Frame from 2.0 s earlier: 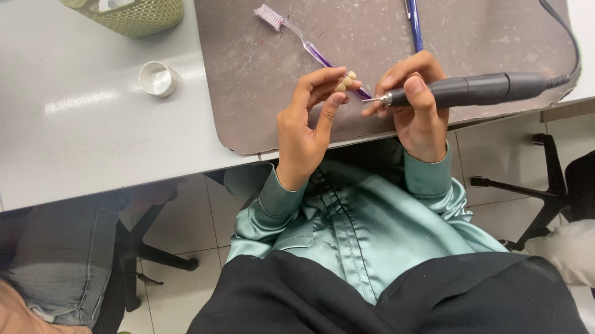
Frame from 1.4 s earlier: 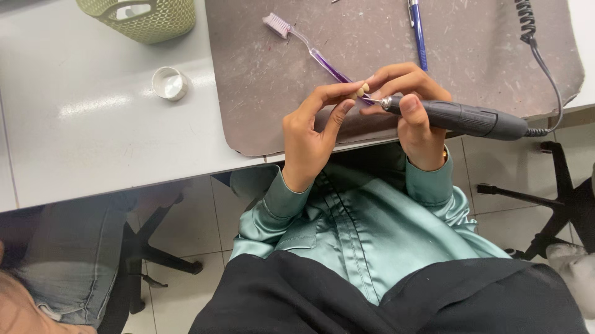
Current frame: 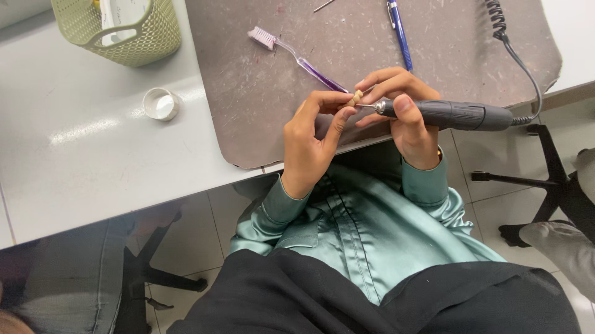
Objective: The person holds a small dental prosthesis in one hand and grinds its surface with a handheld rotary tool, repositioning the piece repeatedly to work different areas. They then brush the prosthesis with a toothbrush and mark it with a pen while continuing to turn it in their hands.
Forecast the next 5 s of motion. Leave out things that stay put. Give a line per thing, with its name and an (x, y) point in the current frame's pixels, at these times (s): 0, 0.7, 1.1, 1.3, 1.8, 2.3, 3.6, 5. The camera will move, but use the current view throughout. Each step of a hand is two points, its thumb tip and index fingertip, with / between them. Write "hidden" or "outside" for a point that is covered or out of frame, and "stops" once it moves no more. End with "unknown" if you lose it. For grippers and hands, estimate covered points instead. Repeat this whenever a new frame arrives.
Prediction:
small ivory dental bridge: (355, 98) (337, 104) (331, 99) (336, 96) (331, 91) (339, 106) (343, 121) (333, 129)
dark gray corded rotary tool: (444, 114) (428, 127) (425, 122) (426, 117) (423, 117) (420, 141) (399, 172) (386, 180)
left hand: (349, 107)/(347, 96) (331, 114)/(325, 107) (328, 111)/(319, 106) (333, 106)/(323, 101) (327, 106)/(320, 96) (341, 119)/(328, 107) (339, 131)/(329, 122) (332, 138)/(322, 131)
right hand: (403, 95)/(372, 97) (388, 105)/(360, 107) (384, 102)/(358, 107) (386, 101)/(359, 104) (386, 99)/(358, 100) (375, 116)/(369, 100) (360, 140)/(367, 123) (347, 146)/(353, 131)

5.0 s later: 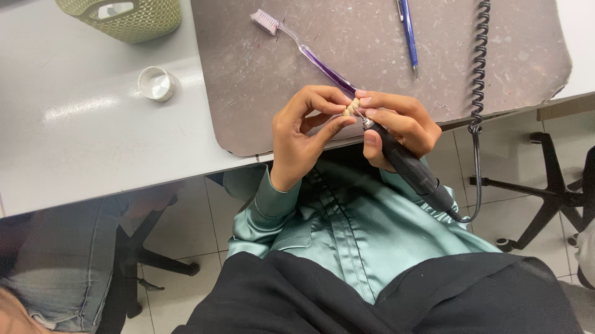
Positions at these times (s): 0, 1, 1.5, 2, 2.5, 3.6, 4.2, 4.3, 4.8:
small ivory dental bridge: (351, 107) (363, 95) (357, 87) (357, 83) (363, 89) (356, 96) (346, 106) stops
dark gray corded rotary tool: (409, 166) (420, 156) (413, 148) (420, 138) (450, 117) (431, 121) (422, 121) stops
left hand: (349, 117)/(338, 109) (360, 107)/(350, 97) (354, 95)/(344, 87) (349, 89)/(344, 75) (357, 97)/(350, 86) (346, 102)/(342, 93) (336, 109)/(333, 102) (336, 109)/(332, 103) (328, 97)/(334, 91)
right hand: (366, 127)/(375, 110) (374, 111)/(384, 96) (371, 104)/(380, 91) (388, 97)/(394, 76) (390, 77)/(384, 81) (364, 95)/(374, 84) (352, 103)/(362, 91) stops

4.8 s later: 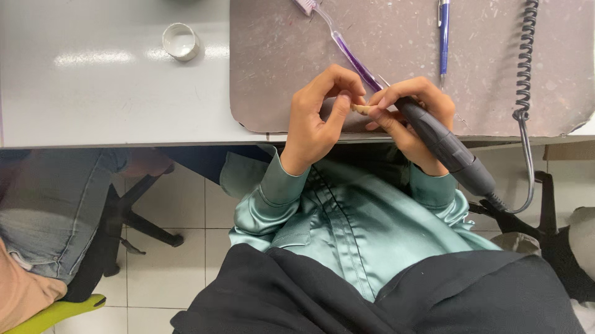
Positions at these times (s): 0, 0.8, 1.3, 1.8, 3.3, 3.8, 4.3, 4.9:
dark gray corded rotary tool: (443, 145) (433, 155) (434, 151) (436, 140) (443, 149) (442, 150) (439, 150) (437, 154)
left hand: (348, 96)/(355, 90) (355, 116)/(350, 107) (362, 107)/(359, 96) (368, 101)/(366, 86) (370, 108)/(373, 92) (369, 106)/(378, 91) (366, 107)/(373, 95) (365, 97)/(370, 94)
right hand: (372, 109)/(385, 98) (367, 111)/(384, 102) (372, 104)/(390, 96) (373, 96)/(389, 85) (378, 104)/(396, 92) (378, 105)/(394, 94) stops

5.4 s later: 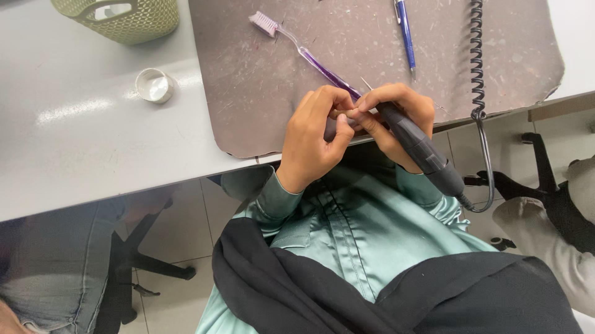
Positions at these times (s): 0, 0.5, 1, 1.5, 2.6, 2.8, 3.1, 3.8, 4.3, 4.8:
small ivory dental bridge: (342, 114) (347, 113) (345, 109) (351, 112) (335, 84) (336, 82) (336, 82) (339, 87) (339, 89) (343, 92)
dark gray corded rotary tool: (418, 147) (414, 148) (415, 145) (420, 148) (437, 132) (430, 126) (411, 133) (413, 139) (408, 144) (408, 146)
left hand: (344, 118)/(345, 104) (345, 117)/(342, 106) (341, 112)/(340, 100) (341, 109)/(343, 104) (333, 93)/(326, 78) (334, 92)/(325, 76) (338, 91)/(329, 78) (343, 92)/(336, 81) (345, 93)/(336, 82) (348, 98)/(340, 86)
right hand: (355, 112)/(367, 103) (349, 114)/(363, 105) (350, 111)/(362, 102) (355, 112)/(370, 103) (383, 86)/(380, 82) (370, 90)/(383, 76) (357, 102)/(372, 89) (358, 103)/(370, 92) (354, 103)/(368, 93) (357, 104)/(374, 98)

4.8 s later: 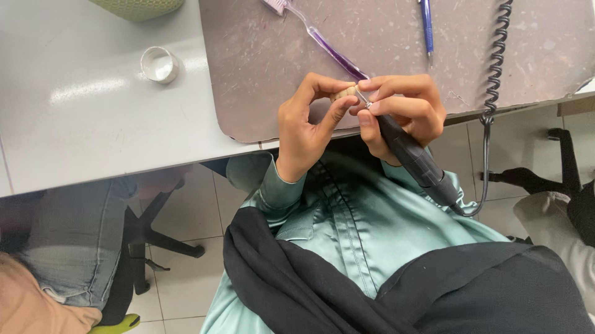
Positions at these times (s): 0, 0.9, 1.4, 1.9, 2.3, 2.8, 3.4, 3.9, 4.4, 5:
small ivory dental bridge: (347, 92) (349, 110) (356, 109) (362, 107) (357, 99) (348, 98) (345, 94) (341, 88) (346, 76) (348, 78)
dark gray corded rotary tool: (413, 156) (411, 177) (414, 178) (415, 175) (420, 172) (401, 167) (395, 159) (394, 158) (394, 153) (391, 146)
left hand: (352, 99)/(345, 85) (357, 115)/(343, 103) (360, 116)/(347, 103) (366, 116)/(353, 102) (360, 107)/(346, 93) (358, 103)/(342, 93) (355, 99)/(342, 90) (347, 92)/(337, 85) (345, 86)/(337, 71) (345, 85)/(341, 74)
right hand: (361, 106)/(379, 101) (362, 129)/(382, 126) (366, 128)/(385, 127) (370, 123)/(388, 123) (371, 120)/(388, 118) (359, 114)/(377, 116) (349, 108)/(372, 107) (348, 106)/(365, 107) (349, 110)/(368, 103) (348, 100)/(366, 99)

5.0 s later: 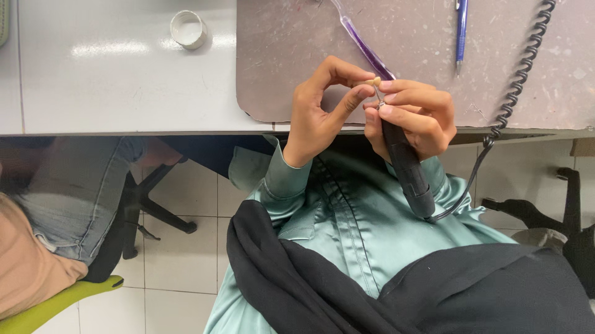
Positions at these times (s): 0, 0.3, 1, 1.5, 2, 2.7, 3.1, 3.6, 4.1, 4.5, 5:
small ivory dental bridge: (371, 83) (371, 82) (368, 94) (360, 121) hidden hidden (386, 70) (385, 67) (386, 69) (394, 77) (391, 71)
dark gray corded rotary tool: (405, 163) (404, 164) (450, 168) (546, 127) (555, 109) (436, 69) (494, 62) (524, 69) (495, 98) (478, 106) (476, 106)
left hand: (367, 89)/(365, 77) (366, 93)/(363, 79) (365, 102)/(361, 87) (358, 119)/(355, 110) (359, 124)/(369, 111) (356, 105)/(359, 90) (378, 80)/(377, 61) (381, 79)/(381, 57) (373, 74)/(376, 67) (386, 79)/(383, 68) (391, 78)/(388, 59)
right hand: (367, 106)/(388, 108) (364, 104)/(386, 108) (398, 107)/(419, 96) (469, 113)/(447, 111) (508, 112)/(510, 83) (381, 106)/(410, 66) (443, 83)/(453, 62) (513, 67)/(474, 65) (441, 75)/(445, 50) (398, 82)/(421, 63) (402, 76)/(427, 62)

